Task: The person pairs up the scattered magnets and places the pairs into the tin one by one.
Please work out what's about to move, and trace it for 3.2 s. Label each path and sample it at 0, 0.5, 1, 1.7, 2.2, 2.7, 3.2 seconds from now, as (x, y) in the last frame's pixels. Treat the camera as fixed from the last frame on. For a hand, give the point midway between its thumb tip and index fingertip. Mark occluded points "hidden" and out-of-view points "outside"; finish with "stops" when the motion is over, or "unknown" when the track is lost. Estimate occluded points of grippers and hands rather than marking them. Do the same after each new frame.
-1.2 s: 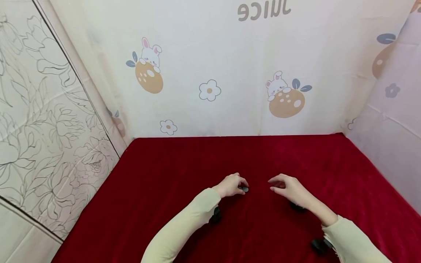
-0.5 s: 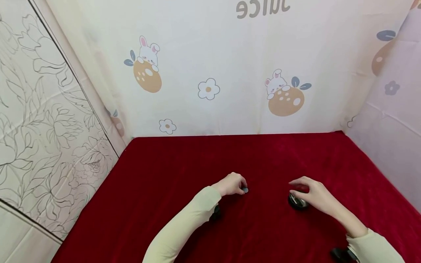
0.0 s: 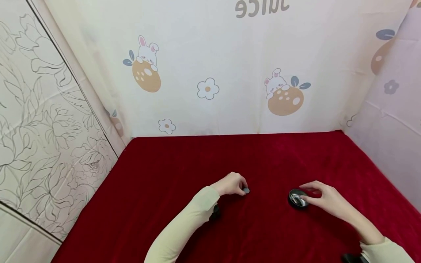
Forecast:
small gray round magnet pair: (246, 191) (254, 190) (266, 190) (279, 190) (287, 191) (295, 192) (299, 194)
left hand: (254, 192) (261, 192) (274, 193) (286, 193) (296, 194) (304, 195) (309, 196)

